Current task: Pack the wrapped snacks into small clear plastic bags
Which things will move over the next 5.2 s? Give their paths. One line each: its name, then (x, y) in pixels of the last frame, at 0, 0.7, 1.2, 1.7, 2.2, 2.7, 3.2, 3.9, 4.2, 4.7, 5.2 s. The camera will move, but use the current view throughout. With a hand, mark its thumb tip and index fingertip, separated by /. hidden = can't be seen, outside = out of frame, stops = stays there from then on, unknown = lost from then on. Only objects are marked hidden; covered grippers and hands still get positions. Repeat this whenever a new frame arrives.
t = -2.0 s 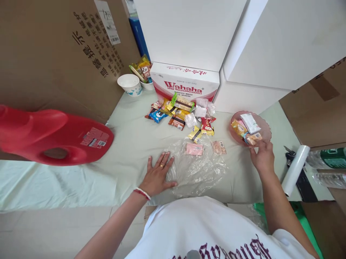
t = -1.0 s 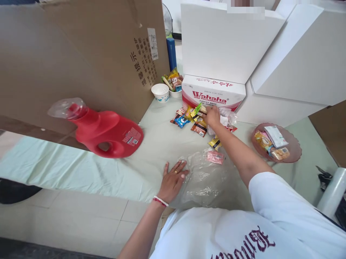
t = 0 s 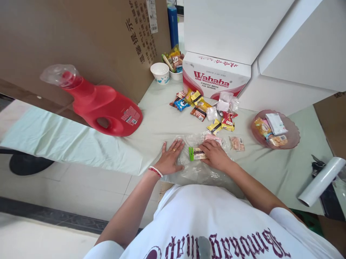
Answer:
green-edged cracker packet: (199, 153) (198, 161) (202, 160) (202, 160) (202, 160) (197, 159) (200, 155) (204, 156) (197, 157) (196, 157) (199, 159)
clear plastic bag: (199, 160) (199, 160) (205, 163) (205, 156) (197, 152) (202, 160) (212, 158) (207, 158) (198, 159) (196, 159) (201, 162)
left hand: (183, 166)/(185, 143) (180, 169)/(183, 144) (187, 186)/(188, 177) (179, 161)/(178, 166) (181, 155)/(177, 149) (178, 154)/(178, 153) (194, 161)/(198, 159) (199, 161)/(202, 159) (194, 159)/(199, 156) (195, 157)/(188, 153) (195, 155)/(191, 151)
right hand: (201, 161)/(197, 148) (201, 166)/(196, 154) (223, 188)/(218, 177) (222, 157)/(221, 158) (199, 140)/(197, 136) (203, 167)/(193, 166) (201, 171)/(194, 170) (216, 157)/(210, 154) (201, 160)/(198, 158) (203, 159)/(198, 158) (208, 161)/(201, 158)

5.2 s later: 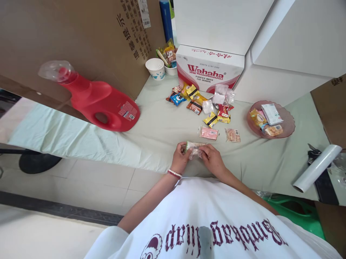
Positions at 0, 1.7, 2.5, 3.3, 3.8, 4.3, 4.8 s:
green-edged cracker packet: (195, 150) (266, 121) (268, 123) stops
clear plastic bag: (196, 151) (266, 122) stops
clear plastic bag: (208, 106) (208, 106) (207, 118) (210, 146) (205, 147) (204, 151) (212, 153)
left hand: (191, 146)/(188, 143) (179, 159)/(175, 151) (182, 152)/(183, 155) (199, 146)/(198, 150) (196, 144)/(194, 147) (185, 142)/(182, 144) (196, 162)/(202, 149)
right hand: (203, 152)/(197, 150) (274, 122)/(276, 119) (204, 116)/(208, 118) (221, 139)/(224, 142) (214, 144)/(216, 147) (224, 155)/(224, 157) (235, 137)/(233, 137)

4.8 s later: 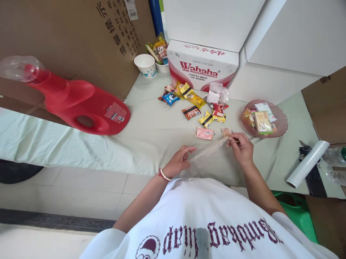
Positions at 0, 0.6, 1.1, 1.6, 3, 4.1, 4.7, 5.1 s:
clear plastic bag: (208, 155) (191, 149) (194, 147) (195, 152) (195, 156) (196, 148) (192, 153) (192, 153)
long yellow snack packet: (196, 100) (196, 100) (196, 100) (196, 100) (196, 100) (196, 100) (199, 96) (187, 151)
left hand: (191, 165)/(198, 151) (176, 142)/(177, 146) (184, 146)/(183, 150) (172, 143)/(171, 149) (183, 151)/(182, 149) (181, 158)/(178, 142) (184, 162)/(176, 139) (181, 161)/(171, 140)
right hand: (231, 138)/(229, 137) (196, 146)/(198, 146) (204, 146)/(204, 146) (217, 144)/(217, 145) (205, 144)/(204, 145) (231, 166)/(229, 167) (201, 100)/(202, 93) (192, 154)/(186, 146)

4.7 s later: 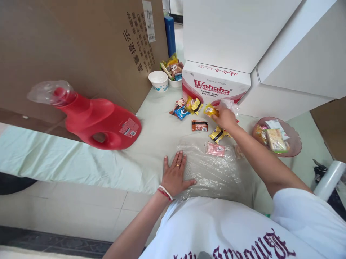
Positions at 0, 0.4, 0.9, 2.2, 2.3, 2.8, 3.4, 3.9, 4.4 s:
clear plastic bag: (211, 171) (211, 171) (211, 171) (211, 171) (211, 171) (211, 171) (205, 172) (204, 165) (200, 162)
long yellow snack packet: (212, 112) (200, 169) stops
pink snack packet: (216, 150) (216, 150) (216, 150) (230, 145) (240, 144) (201, 171) (203, 166) stops
left hand: (196, 180)/(187, 155) (193, 179)/(183, 156) (181, 201)/(188, 183) (179, 190)/(187, 185) (177, 192)/(186, 187) (180, 192)/(184, 184) (180, 190)/(184, 191) (182, 171)/(183, 171) (181, 169)/(181, 161)
right hand: (213, 116)/(214, 109) (205, 173)/(198, 163) (229, 190)/(222, 190) (235, 145)/(235, 147) (241, 147)/(241, 149) (202, 181)/(201, 172) (216, 200)/(212, 182) (223, 171)/(225, 176) (209, 158)/(207, 158)

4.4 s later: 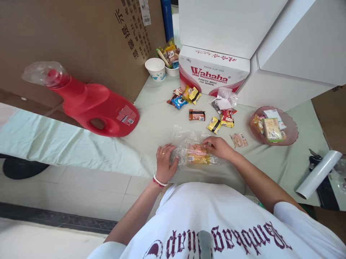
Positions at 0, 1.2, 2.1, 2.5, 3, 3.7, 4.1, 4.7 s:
clear plastic bag: (195, 148) (202, 150) (204, 154) (190, 151) (188, 153) (197, 154) (200, 159) (205, 161)
pink snack packet: (198, 150) (197, 158) (201, 159) (195, 157) (195, 154) (198, 151) (197, 155) (201, 157)
left hand: (177, 156)/(177, 148) (189, 150)/(189, 150) (197, 159)/(199, 155) (192, 159)/(193, 161) unknown
right hand: (205, 146)/(203, 146) (199, 158)/(203, 158) (207, 140)/(207, 139) (199, 165)/(194, 165) (198, 168)/(188, 166) (202, 169)/(194, 167) (200, 156)/(201, 154) (217, 166)/(216, 165)

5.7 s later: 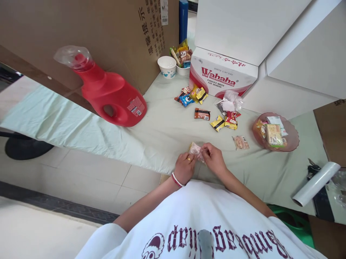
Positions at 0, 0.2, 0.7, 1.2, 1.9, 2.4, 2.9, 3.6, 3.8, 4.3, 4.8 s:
clear plastic bag: (197, 151) (194, 149) (198, 151) (229, 163) (265, 143) (293, 127) stops
long yellow snack packet: (195, 150) (193, 148) (197, 151) (229, 162) (265, 143) (293, 127) stops
clear plastic bag: (228, 106) (228, 106) (228, 106) (228, 106) (228, 106) (228, 106) (231, 99) (222, 150) (214, 145) (208, 141) (207, 148)
left hand: (195, 160)/(199, 157) (192, 158)/(198, 155) (197, 155)/(194, 153) (222, 182)/(233, 179) (184, 160)/(184, 153) (183, 161)/(184, 158) (180, 162)/(183, 161) (218, 148)/(214, 150) (217, 150)/(210, 152) (201, 146)/(195, 148) (208, 157)/(201, 153)
right hand: (203, 150)/(199, 150) (200, 152)/(196, 152) (202, 155)/(199, 153) (233, 168)/(228, 164) unknown

